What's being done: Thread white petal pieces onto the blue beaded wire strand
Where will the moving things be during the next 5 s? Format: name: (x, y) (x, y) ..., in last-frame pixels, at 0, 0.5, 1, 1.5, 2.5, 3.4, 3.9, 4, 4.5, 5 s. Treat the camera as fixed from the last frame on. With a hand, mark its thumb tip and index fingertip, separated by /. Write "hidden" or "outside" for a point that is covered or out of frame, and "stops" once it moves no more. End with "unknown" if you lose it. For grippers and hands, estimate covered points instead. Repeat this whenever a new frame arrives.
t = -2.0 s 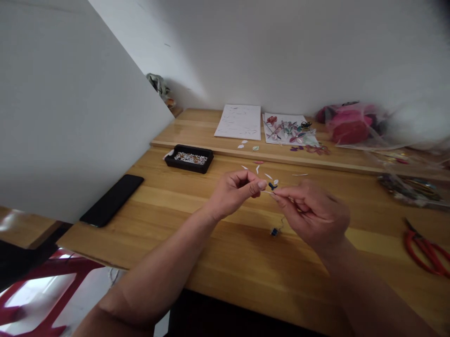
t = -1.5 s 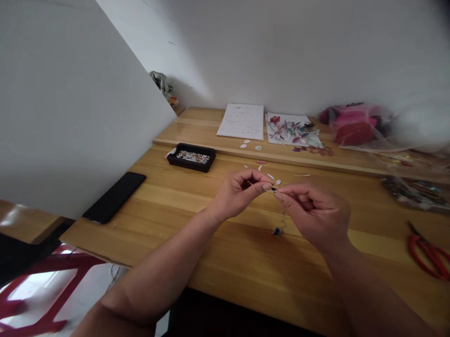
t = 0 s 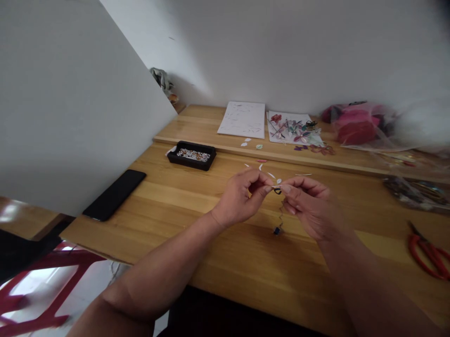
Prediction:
blue beaded wire strand: (278, 191) (279, 193) (280, 195) (280, 196) (286, 184) (287, 186) (286, 187) (285, 186) (286, 186) (283, 191)
left hand: (273, 187)/(271, 190) (276, 189)/(272, 193) (279, 191)/(270, 195) (272, 190)/(267, 195) (280, 192)/(278, 188) (275, 191)/(275, 190) (277, 191)/(274, 189) (277, 190)/(276, 189) (276, 188)/(278, 184) (267, 182)/(269, 187)
right hand: (282, 186)/(283, 189) (282, 184)/(285, 189) (281, 185)/(287, 192) (279, 189)/(284, 194) (291, 195)/(290, 194) (291, 202)/(286, 200) (286, 198)/(285, 198) (285, 196)/(286, 197) (289, 194)/(289, 192) (287, 200)/(287, 199)

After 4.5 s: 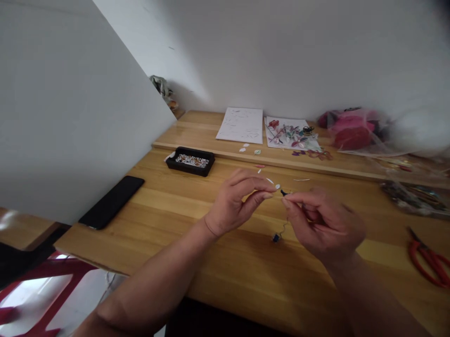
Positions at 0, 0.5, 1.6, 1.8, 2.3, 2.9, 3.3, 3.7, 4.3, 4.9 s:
left hand: (274, 196)/(276, 192) (264, 190)/(267, 195) (279, 203)/(276, 202) (277, 201)/(275, 202) (274, 201)/(274, 203) (274, 201)/(275, 200) (270, 204)/(279, 202) (276, 205)/(277, 201) (264, 193)/(274, 196) (269, 193)/(277, 192)
right hand: (287, 202)/(287, 200) (285, 207)/(285, 207) (285, 205)/(286, 207) (284, 204)/(284, 204) (284, 206)/(283, 209) (291, 204)/(288, 203) (290, 205)/(286, 204) stops

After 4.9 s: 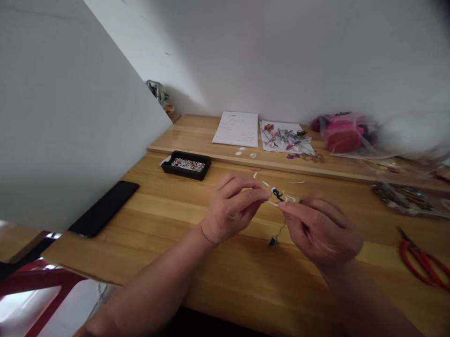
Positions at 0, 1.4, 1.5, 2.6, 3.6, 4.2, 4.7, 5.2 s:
blue beaded wire strand: (278, 196) (267, 209) (269, 212) (273, 228) (268, 214) (269, 213) (269, 206) (257, 191)
left hand: (264, 197)/(271, 196) (266, 206)/(263, 207) (268, 210)/(263, 210) (270, 225)/(269, 223) (268, 212)/(264, 210) (267, 210)/(264, 208) (267, 204)/(262, 203) (257, 188)/(252, 190)
right hand: (290, 208)/(279, 207) (276, 201)/(274, 202) (274, 201)/(272, 202) (270, 197)/(270, 198) (270, 202)/(273, 203) (268, 198)/(270, 201) (266, 201)/(267, 202) (256, 208)/(260, 214)

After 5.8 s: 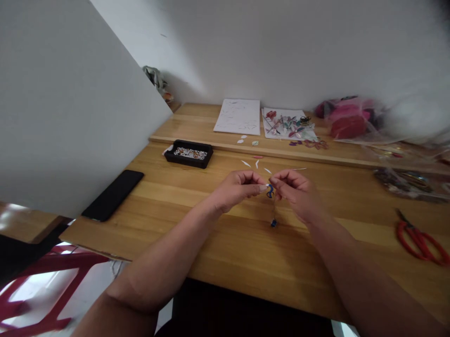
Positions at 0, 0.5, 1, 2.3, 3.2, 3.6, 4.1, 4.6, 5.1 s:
blue beaded wire strand: (270, 191) (259, 178) (270, 194) (271, 192) (262, 176) (261, 185) (269, 187) (259, 177) (271, 195)
left hand: (270, 189)/(264, 188) (260, 175)/(255, 177) (270, 191)/(265, 191) (272, 190)/(266, 189) (260, 174)/(254, 175) (260, 182)/(258, 183) (270, 185)/(263, 185) (258, 173)/(253, 175) (272, 192)/(267, 192)
right hand: (268, 180)/(272, 183) (265, 188)/(269, 195) (276, 177)/(276, 180) (269, 179)/(273, 183) (258, 193)/(258, 197) (272, 184)/(270, 187) (266, 181)/(270, 183) (260, 189)/(267, 196) (272, 178)/(274, 181)

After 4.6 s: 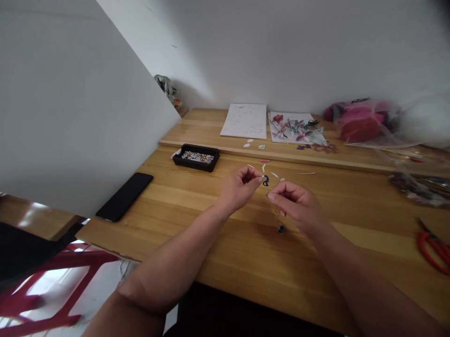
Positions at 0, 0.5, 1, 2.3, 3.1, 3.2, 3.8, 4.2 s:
blue beaded wire strand: (266, 182) (278, 200) (268, 181) (268, 188) (269, 182) (267, 182) (278, 197) (270, 184)
left hand: (265, 177)/(260, 180) (279, 197)/(274, 197) (267, 177)/(261, 179) (268, 184)/(265, 186) (268, 179)/(263, 181) (266, 178)/(262, 181) (280, 194)/(273, 195) (270, 180)/(264, 182)
right hand: (267, 194)/(274, 201) (280, 183)/(281, 186) (265, 196)/(272, 201) (274, 191)/(276, 195) (267, 197)/(273, 201) (268, 196)/(275, 202) (277, 183)/(280, 187) (268, 197)/(275, 200)

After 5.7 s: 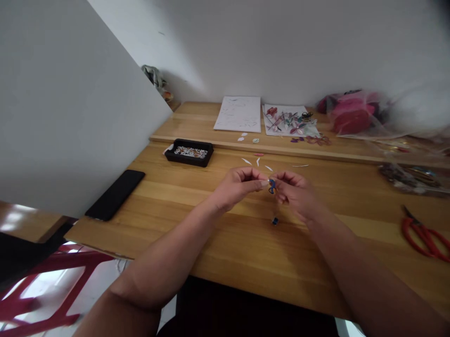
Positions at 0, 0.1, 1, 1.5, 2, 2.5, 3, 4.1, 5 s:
blue beaded wire strand: (272, 186) (267, 178) (271, 185) (260, 176) (272, 194) (268, 181) (263, 180) (261, 174) (268, 191)
left hand: (272, 183)/(265, 183) (267, 176)/(261, 177) (271, 182)/(265, 183) (259, 173)/(257, 175) (272, 191)/(269, 191) (269, 178)/(263, 180) (261, 176)/(258, 178) (260, 170)/(255, 173) (266, 187)/(264, 188)
right hand: (268, 179)/(272, 183) (261, 186)/(268, 190) (267, 180)/(272, 182) (265, 185)/(269, 191) (272, 179)/(273, 183) (262, 186)/(270, 188) (268, 182)/(271, 186) (259, 187)/(264, 193) (273, 176)/(273, 179)

